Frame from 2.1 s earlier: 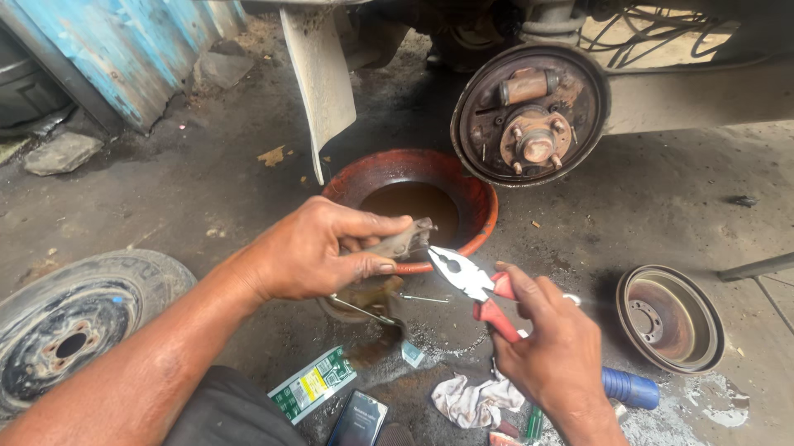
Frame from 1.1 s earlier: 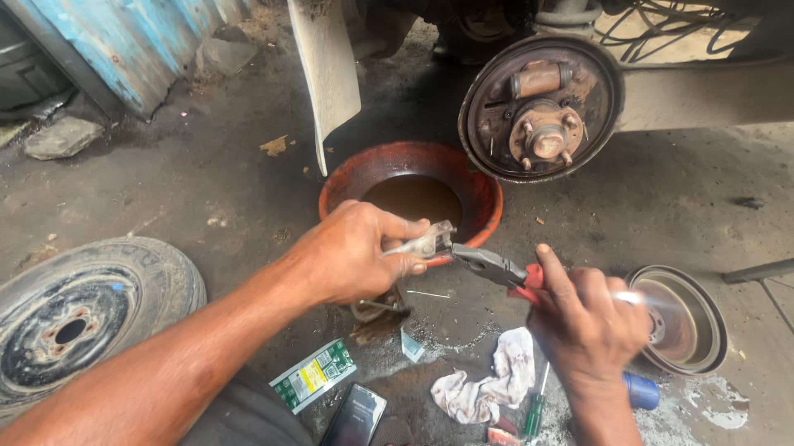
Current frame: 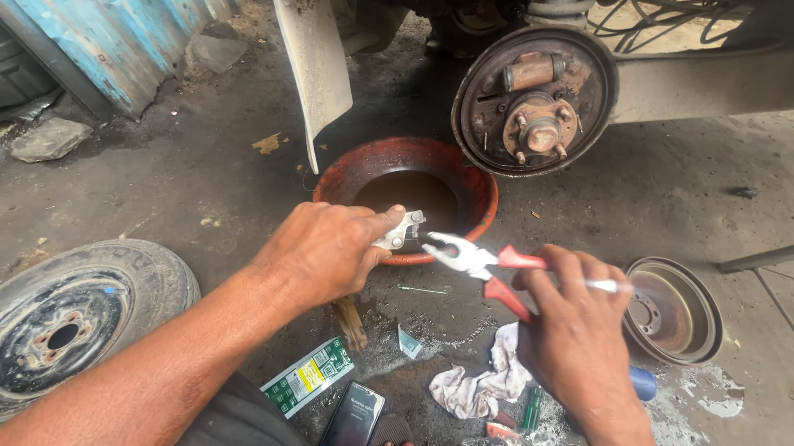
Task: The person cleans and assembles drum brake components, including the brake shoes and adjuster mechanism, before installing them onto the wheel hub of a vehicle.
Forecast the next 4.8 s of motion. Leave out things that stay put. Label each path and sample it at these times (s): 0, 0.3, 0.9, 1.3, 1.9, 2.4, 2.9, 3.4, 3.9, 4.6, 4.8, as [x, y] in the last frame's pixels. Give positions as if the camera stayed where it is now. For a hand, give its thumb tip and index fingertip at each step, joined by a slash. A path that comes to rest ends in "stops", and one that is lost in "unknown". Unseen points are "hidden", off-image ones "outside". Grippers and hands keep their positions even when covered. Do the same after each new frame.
red-handled pliers: [488, 266] [474, 273] [480, 281] [483, 284] [466, 287] [473, 319] [484, 368] outside stops
brake shoe pair with spring and adjuster: [354, 297] [355, 305] [358, 308] [354, 304] [358, 282] [357, 278] [382, 272] [403, 293] [409, 312] [432, 327] [458, 330]
left hand: [380, 252]/[396, 210] [388, 262]/[403, 216] [386, 269]/[410, 221] [387, 269]/[411, 222] [383, 238]/[382, 190] [384, 228]/[379, 183] [380, 218]/[379, 177] [396, 243]/[407, 197] [408, 298]/[426, 264] [426, 313]/[446, 266] [460, 315]/[476, 266]
right hand: [529, 316]/[523, 283] [520, 320]/[510, 289] [523, 334]/[508, 292] [503, 318]/[516, 306] [487, 329]/[494, 317] [445, 378]/[448, 299] [458, 322]/[457, 311] [498, 299]/[531, 245] [496, 318]/[547, 298] [505, 302]/[525, 242] [499, 284]/[506, 258]

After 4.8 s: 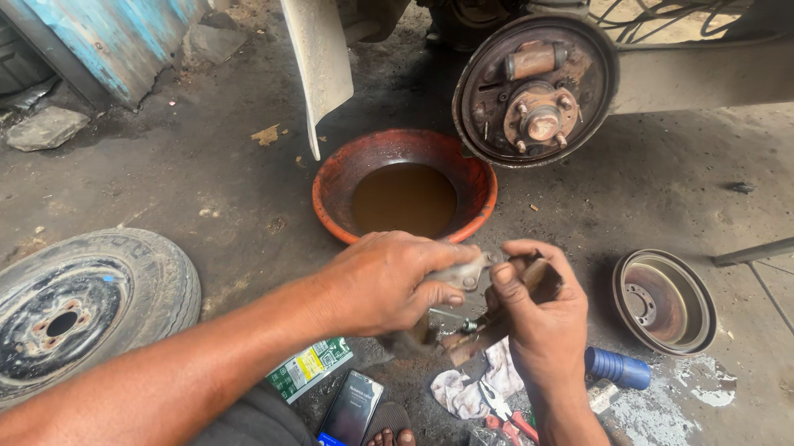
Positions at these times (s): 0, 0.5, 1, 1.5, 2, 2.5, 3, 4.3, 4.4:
brake shoe pair with spring and adjuster: [459, 316] [425, 305] [462, 342] [467, 275] [424, 266] [417, 291] [430, 281] [424, 255] [437, 256]
left hand: [462, 300]/[477, 253] [429, 276]/[440, 229] [465, 340]/[504, 300] [463, 246]/[459, 201] [477, 215]/[465, 200] [430, 208]/[465, 239] [435, 194]/[461, 209] [399, 171]/[397, 182] [412, 190]/[406, 204]
right hand: [499, 271]/[506, 247] [490, 378]/[479, 337] [486, 310]/[463, 296] [542, 258]/[508, 242] [541, 235]/[501, 244] [520, 247]/[491, 267] [532, 258]/[496, 265] [509, 315]/[492, 283] [562, 289]/[554, 240]

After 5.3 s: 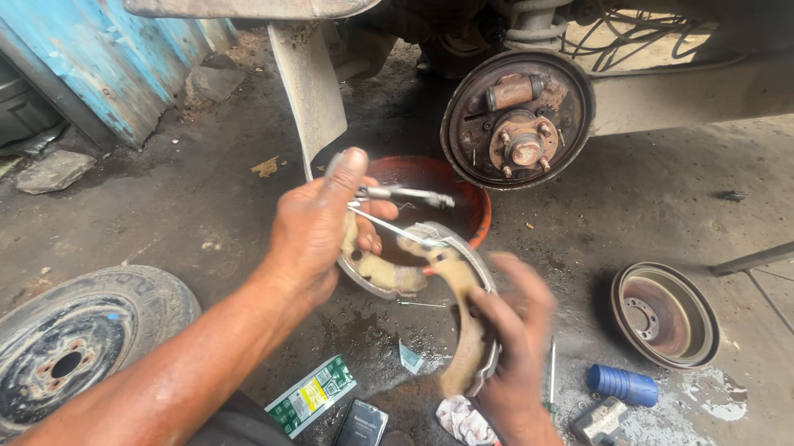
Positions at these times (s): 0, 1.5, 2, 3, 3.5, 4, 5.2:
brake shoe pair with spring and adjuster: [416, 254] [429, 272] [437, 266] [468, 297] [468, 282] [469, 297] [430, 317]
left hand: [356, 155]/[372, 188] [404, 194]/[413, 207] [416, 210]/[416, 205] [429, 263]/[448, 290] [442, 279]/[436, 271] [459, 325]/[437, 297] [446, 329]/[446, 328]
right hand: [430, 340]/[476, 298] [454, 297]/[452, 270] [485, 283]/[472, 269] [544, 242]/[535, 232] [535, 254]/[511, 254] [516, 263]/[514, 254] [461, 285]/[459, 254]

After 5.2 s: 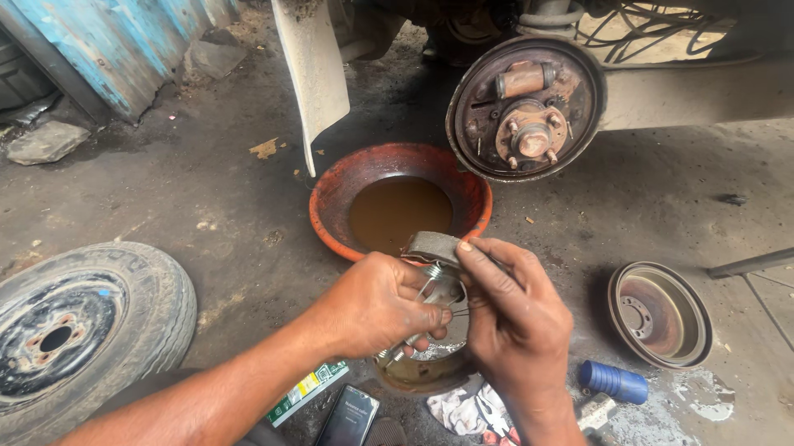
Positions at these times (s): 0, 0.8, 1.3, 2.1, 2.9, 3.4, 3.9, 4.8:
brake shoe pair with spring and adjuster: [434, 304] [425, 293] [429, 277] [414, 275] [432, 284] [442, 288] [434, 288] [437, 304]
left hand: [449, 316]/[449, 315] [446, 285]/[451, 292] [398, 223]/[451, 267] [404, 237]/[419, 267] [438, 250]/[441, 272] [439, 256]/[457, 269] [444, 264]/[455, 223] [452, 257]/[461, 268]
right hand: [467, 271]/[467, 239] [465, 256]/[467, 226] [462, 254]/[466, 221] [461, 263]/[451, 230] [485, 255]/[493, 220] [494, 261]/[501, 230] [481, 271]/[490, 242] [489, 265]/[491, 235]

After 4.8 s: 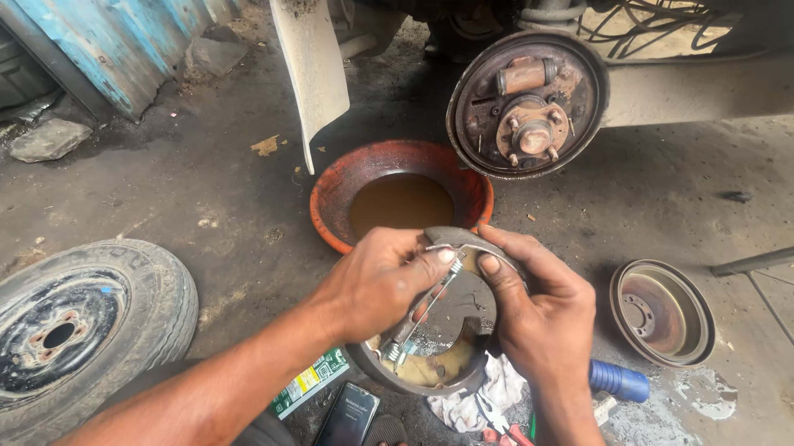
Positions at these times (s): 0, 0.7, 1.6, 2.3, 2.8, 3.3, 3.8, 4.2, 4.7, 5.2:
brake shoe pair with spring and adjuster: [432, 304] [424, 302] [461, 281] [475, 281] [472, 289] [471, 286] [463, 286] [462, 281] [452, 284] [440, 284]
left hand: [446, 257]/[456, 268] [435, 249]/[455, 260] [495, 240]/[493, 251] [485, 268]/[506, 245] [488, 268]/[503, 262] [493, 268]/[500, 266] [495, 276]/[486, 273] [493, 252]/[492, 262] [464, 231]/[492, 250] [465, 200]/[440, 235]
right hand: [484, 265]/[486, 235] [466, 264]/[469, 240] [503, 255]/[511, 233] [520, 254]/[528, 233] [524, 257]/[531, 234] [525, 258]/[532, 235] [515, 255]/[513, 231] [520, 255]/[528, 226] [504, 252]/[510, 222] [473, 259]/[475, 233]

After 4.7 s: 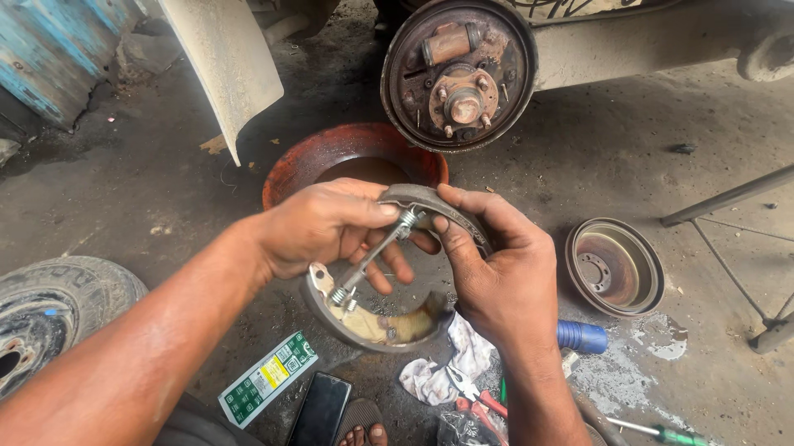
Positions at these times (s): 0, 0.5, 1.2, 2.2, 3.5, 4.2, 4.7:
brake shoe pair with spring and adjuster: [387, 260] [379, 262] [384, 259] [440, 237] [393, 286] [396, 222] [394, 236]
left hand: [391, 204]/[428, 220] [391, 171]/[375, 210] [423, 166]/[415, 227] [454, 258]/[440, 233] [430, 284]/[423, 272] [381, 208]/[353, 175] [366, 209]/[365, 217]
right hand: [437, 222]/[442, 189] [411, 232]/[413, 205] [429, 216]/[433, 192] [472, 228]/[478, 196] [447, 255]/[432, 239] [458, 222]/[451, 209] [451, 237]/[447, 223]

